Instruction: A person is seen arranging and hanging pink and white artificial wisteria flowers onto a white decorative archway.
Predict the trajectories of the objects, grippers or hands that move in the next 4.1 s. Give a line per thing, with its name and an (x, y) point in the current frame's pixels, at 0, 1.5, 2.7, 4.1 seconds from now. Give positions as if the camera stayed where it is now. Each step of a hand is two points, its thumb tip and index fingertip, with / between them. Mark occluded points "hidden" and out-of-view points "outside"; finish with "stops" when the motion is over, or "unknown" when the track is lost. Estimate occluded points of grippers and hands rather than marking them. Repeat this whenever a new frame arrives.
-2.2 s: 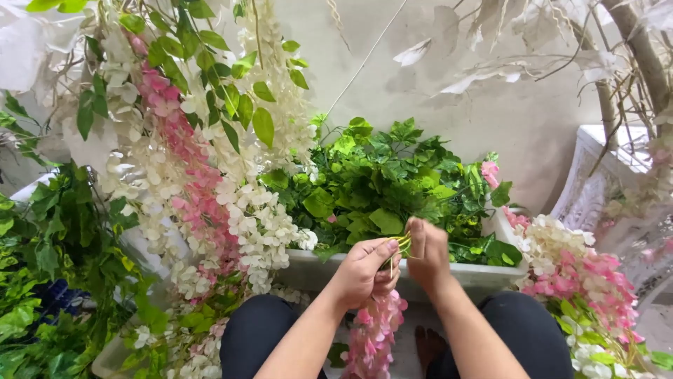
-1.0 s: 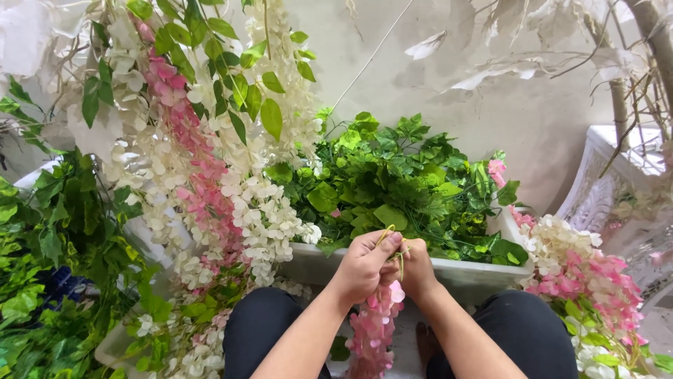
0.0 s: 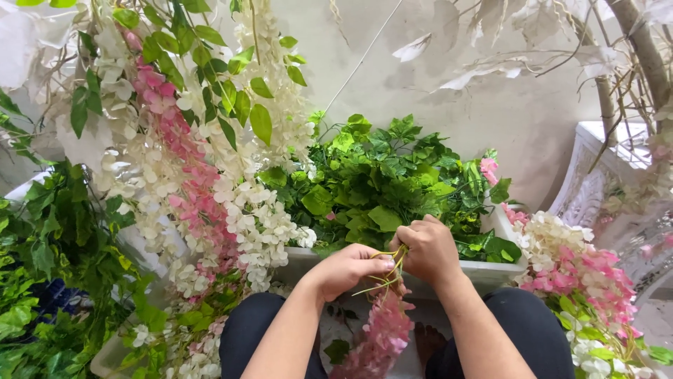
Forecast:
pink wisteria bunch: (381, 332) (375, 316) (362, 316) (382, 298)
left hand: (398, 266)/(402, 276) (354, 208)/(351, 237) (364, 221)/(382, 221) (384, 248)/(389, 246)
right hand: (398, 236)/(407, 249) (418, 221)/(402, 245) (400, 219)/(394, 203) (408, 213)/(396, 199)

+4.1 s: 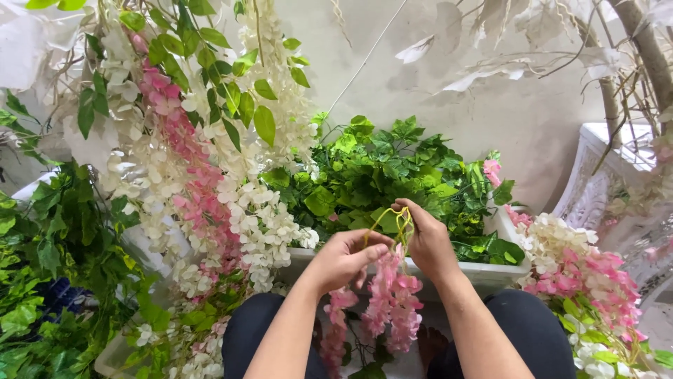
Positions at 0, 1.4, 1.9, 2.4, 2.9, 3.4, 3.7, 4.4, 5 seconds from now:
pink wisteria bunch: (383, 300) (377, 319) (378, 320) (378, 320) (371, 316) (369, 307) (363, 294) (274, 186) (205, 86)
left hand: (384, 250)/(390, 248) (370, 222)/(396, 237) (372, 227)/(387, 227) (383, 238)/(394, 233) (369, 227)/(379, 221) (366, 202)/(381, 193) (346, 168)/(365, 161) outside outside
right hand: (409, 215)/(396, 201) (384, 243)/(376, 232) (384, 256)/(380, 253) (376, 261)/(363, 253) (392, 237)/(380, 227) (380, 225)/(374, 227) (366, 201)/(355, 205) (289, 80)/(263, 75) (240, 39)/(245, 52)

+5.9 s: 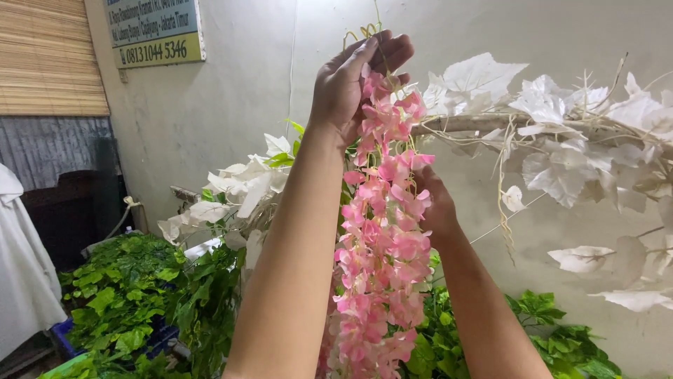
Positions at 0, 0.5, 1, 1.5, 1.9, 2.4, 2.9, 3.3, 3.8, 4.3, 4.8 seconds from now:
pink wisteria bunch: (381, 242) (377, 253) (383, 256) (389, 261) (395, 262) (428, 274) (415, 275) (403, 274) stops
left hand: (375, 42)/(391, 36) (374, 82)/(389, 79) (392, 100)/(403, 96) (393, 117)/(406, 113) (394, 121)/(407, 118) (394, 127)/(406, 124) (399, 142)/(400, 146) (383, 174)/(385, 165) (388, 207)/(388, 196) (382, 241)/(387, 236) (375, 263)/(376, 253)
right hand: (424, 167)/(395, 164) (453, 168)/(406, 176) (471, 162)/(405, 180) (458, 168)/(397, 185) (453, 176)/(388, 198) (485, 207)/(435, 218) (472, 217)/(425, 228) (454, 234)/(419, 239) (445, 249)/(419, 253) (450, 264)/(422, 267) (424, 275)/(420, 277)

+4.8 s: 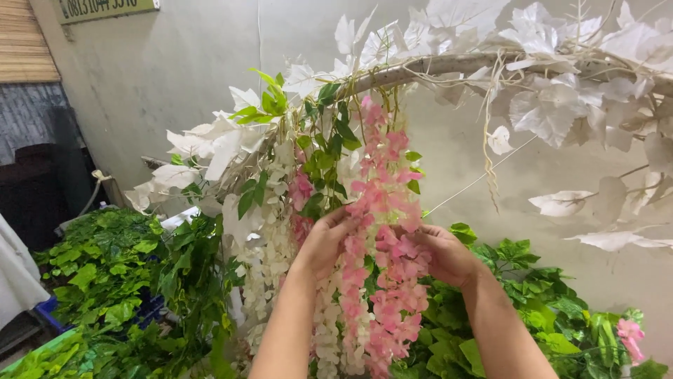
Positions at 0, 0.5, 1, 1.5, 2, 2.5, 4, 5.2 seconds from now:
left hand: (354, 222)/(355, 212) (361, 251)/(349, 238) (361, 272)/(360, 276) (366, 290)/(350, 275) (364, 289)/(343, 277) (374, 302)/(363, 281) (373, 309)/(360, 298) (364, 289)/(373, 287)
right hand: (403, 231)/(399, 232) (403, 249)/(397, 250) (393, 285)/(395, 286) (402, 289)/(397, 280) (418, 290)/(409, 292) (411, 313)/(420, 275) (417, 294)/(415, 272) (404, 301)/(398, 308)

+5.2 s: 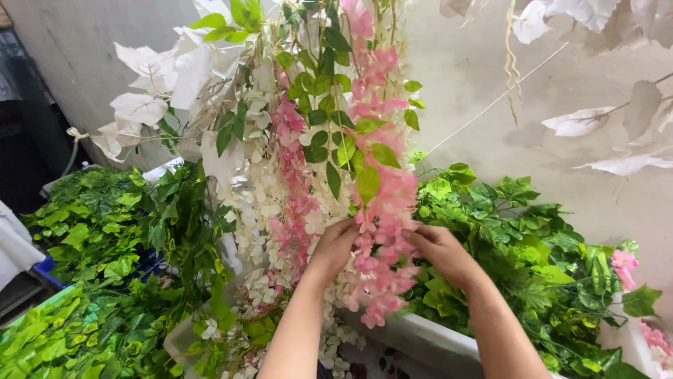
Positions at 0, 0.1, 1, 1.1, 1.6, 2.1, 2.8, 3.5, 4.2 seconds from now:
pink wisteria bunch: (384, 168) (387, 168) (372, 164) (369, 166) (372, 165) (379, 167) (379, 165) (361, 163) (360, 160)
left hand: (361, 224)/(371, 223) (356, 230)/(356, 215) (358, 234)/(360, 246) (350, 231)/(353, 244) (361, 234)/(359, 241) (352, 242)/(325, 247) (355, 230)/(342, 232) (320, 214)/(332, 219) (323, 211)/(327, 217)
right hand: (404, 234)/(398, 242) (420, 228)/(415, 229) (387, 242)/(390, 210) (377, 246)/(371, 228) (378, 246)/(372, 237) (408, 231)/(403, 229) (409, 234)/(407, 220) (396, 171)/(388, 175) (367, 195)/(364, 181)

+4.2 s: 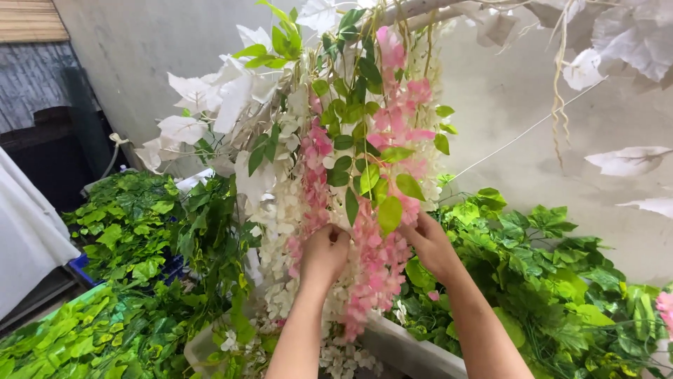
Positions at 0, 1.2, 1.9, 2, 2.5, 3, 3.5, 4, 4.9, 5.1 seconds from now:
pink wisteria bunch: (387, 184) (378, 247) stops
long-stemmed leafy wisteria sprig: hidden hidden hidden hidden (253, 340) (262, 341) (250, 333) (267, 343) (275, 361) (271, 368)
left hand: (349, 236)/(353, 241) (276, 267)/(282, 262) (232, 324)/(236, 322) (229, 330)/(236, 327) (239, 349)/(244, 353) (250, 376)/(248, 373) (245, 342)/(247, 338) (279, 376)/outside (308, 353)/(312, 348) (279, 346)/(287, 355)
right hand: (395, 222)/(391, 207) (288, 274)/(283, 265) (235, 324)/(231, 319) (233, 331)/(231, 327) (247, 349)/(254, 347) (258, 372)/(263, 371) (267, 349)/(276, 345) (297, 341)/(300, 338) outside (270, 374)/(266, 371)

